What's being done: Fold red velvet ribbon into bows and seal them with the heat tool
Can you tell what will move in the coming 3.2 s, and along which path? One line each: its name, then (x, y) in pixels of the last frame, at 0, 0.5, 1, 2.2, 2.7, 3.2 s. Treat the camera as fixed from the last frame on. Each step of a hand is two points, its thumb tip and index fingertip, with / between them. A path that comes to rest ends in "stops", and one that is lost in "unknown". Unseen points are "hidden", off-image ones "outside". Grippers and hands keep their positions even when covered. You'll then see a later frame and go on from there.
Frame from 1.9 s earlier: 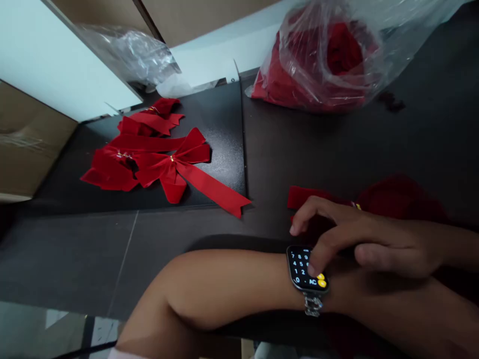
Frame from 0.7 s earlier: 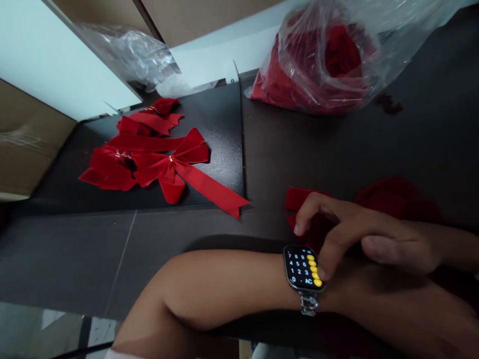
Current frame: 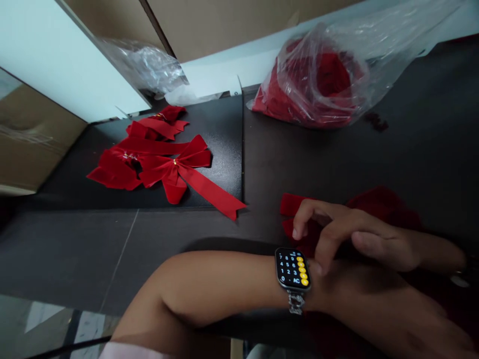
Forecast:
short red velvet ribbon piece: (293, 205) (351, 161) (330, 162) (334, 167) (328, 180) (324, 177)
right hand: (357, 243)/(322, 277) (404, 109)/(375, 134) (339, 150)/(330, 159) (340, 161)/(335, 171) (340, 163)/(338, 175) (337, 162)/(337, 174)

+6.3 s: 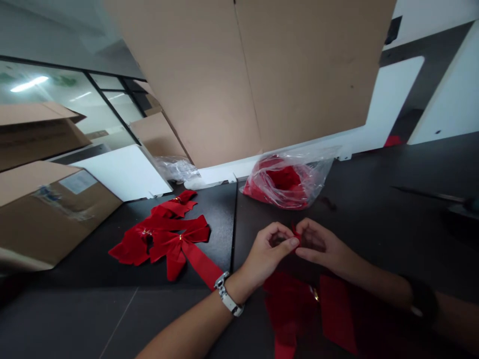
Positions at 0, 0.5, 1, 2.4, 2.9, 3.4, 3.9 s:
short red velvet ribbon piece: (298, 238) (298, 244) (292, 240) (298, 251) (305, 258) (308, 261) (304, 255)
left hand: (303, 240)/(293, 241) (299, 237)/(286, 236) (297, 240)/(283, 236) (299, 243)/(296, 256) (303, 244)/(296, 262) (306, 253)/(300, 268) (305, 246)/(293, 264)
right hand: (293, 249)/(298, 240) (297, 237)/(301, 243) (295, 238)/(299, 239) (290, 260)/(295, 264) (299, 261)/(309, 279) (293, 274)/(304, 282) (293, 265)/(308, 285)

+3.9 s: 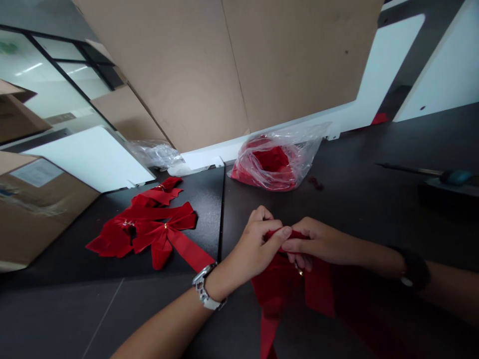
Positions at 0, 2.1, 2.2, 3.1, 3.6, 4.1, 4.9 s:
short red velvet ribbon piece: (289, 236) (323, 286) (316, 267) (292, 245) (293, 254) (294, 251) (321, 298)
left hand: (290, 228)/(278, 245) (332, 310)/(321, 307) (314, 279)/(298, 280) (291, 262)/(280, 260) (297, 276)/(285, 277) (300, 273)/(287, 277) (324, 325)/(298, 323)
right hand: (278, 247)/(293, 264) (324, 337)/(338, 320) (310, 318)/(325, 306) (290, 259)/(305, 271) (292, 257)/(311, 271) (293, 254)/(311, 263) (334, 314)/(359, 308)

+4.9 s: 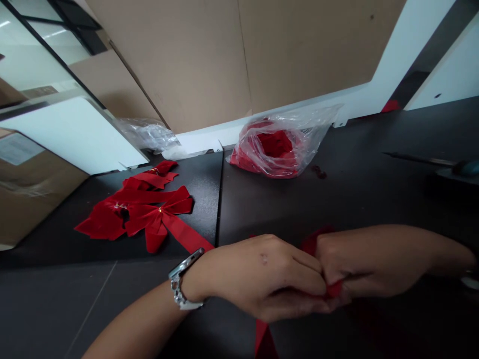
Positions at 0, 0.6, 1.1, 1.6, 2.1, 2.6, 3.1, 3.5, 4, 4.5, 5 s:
short red velvet ribbon piece: (332, 289) (303, 239) (334, 277) hidden (317, 204) (321, 214) stops
short red velvet ribbon piece: (316, 277) (316, 277) (316, 277) (316, 277) (316, 277) (315, 267) (291, 220) (295, 217) (296, 215) (291, 207) (293, 200)
left hand: (329, 314)/(300, 310) (305, 249)/(295, 256) (335, 296)/(317, 300) (338, 277)/(326, 309) (314, 269)/(302, 272) (297, 228)/(290, 232) (297, 208)/(289, 207) (302, 213)/(291, 212) (296, 211)/(286, 204) (304, 225)/(283, 212) (292, 210)/(282, 200)
right hand: (336, 301)/(365, 296) (304, 257)/(323, 259) (341, 299)/(355, 314) (329, 277)/(342, 312) (320, 196)/(329, 195) (313, 239)/(318, 244) (312, 212)/(292, 192) (298, 218)/(308, 214) (304, 218)/(303, 215) (300, 210)/(308, 207) (304, 197)/(310, 182)

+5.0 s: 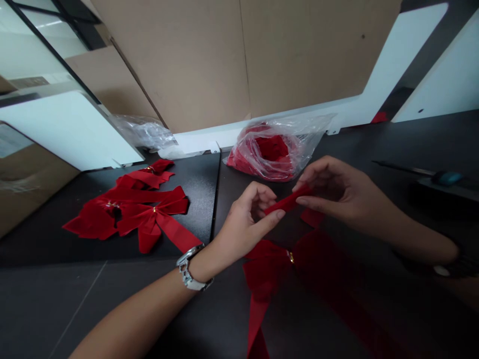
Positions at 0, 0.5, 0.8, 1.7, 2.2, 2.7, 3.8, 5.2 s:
large red velvet bow with gold tie: (290, 257) (290, 257) (290, 257) (278, 230) (278, 225) (278, 223) (303, 235) (297, 257)
short red velvet ribbon piece: (288, 201) (294, 202) (302, 200) (286, 222) (287, 215) (278, 209) hidden hidden
left hand: (286, 212)/(277, 202) (290, 216)/(284, 222) (293, 220)/(285, 223) (287, 235)/(282, 225) (290, 238)/(279, 219) (288, 235)/(280, 215) (283, 235)/(288, 222) (289, 241)/(284, 243)
right hand: (297, 200)/(304, 186) (300, 197)/(307, 173) (289, 214)/(294, 214) (284, 235)/(286, 236) (281, 230)/(289, 231) (279, 215)/(285, 220) (278, 217)/(274, 213) (304, 251)/(287, 242)

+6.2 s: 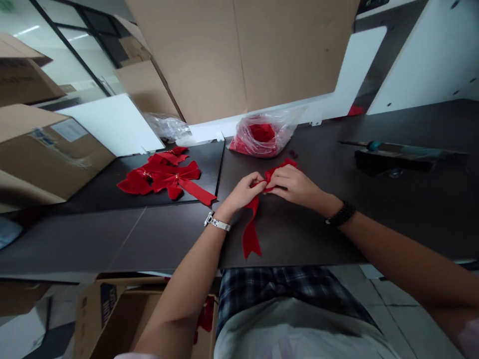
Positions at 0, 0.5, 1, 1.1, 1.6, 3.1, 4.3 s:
large red velvet bow with gold tie: (267, 183) (268, 183) (269, 185) (266, 183) (266, 182) (256, 175) (239, 168)
short red velvet ribbon piece: hidden (274, 177) (275, 178) (274, 177) (271, 177) (245, 175) (236, 169)
teal heat tool on black stand: (395, 158) (395, 158) (395, 158) (395, 158) (395, 158) (394, 154) (332, 180)
left hand: (267, 182)/(263, 187) (270, 183)/(268, 186) (273, 189)/(270, 187) (272, 186)/(269, 184) (268, 181)/(262, 183) (251, 173)/(249, 177) (234, 168)/(232, 172)
right hand: (267, 188)/(268, 189) (269, 185)/(275, 185) (274, 186)/(279, 186) (271, 185)/(278, 181) (270, 184)/(268, 177) (358, 162)/(386, 159) (292, 193)/(294, 171)

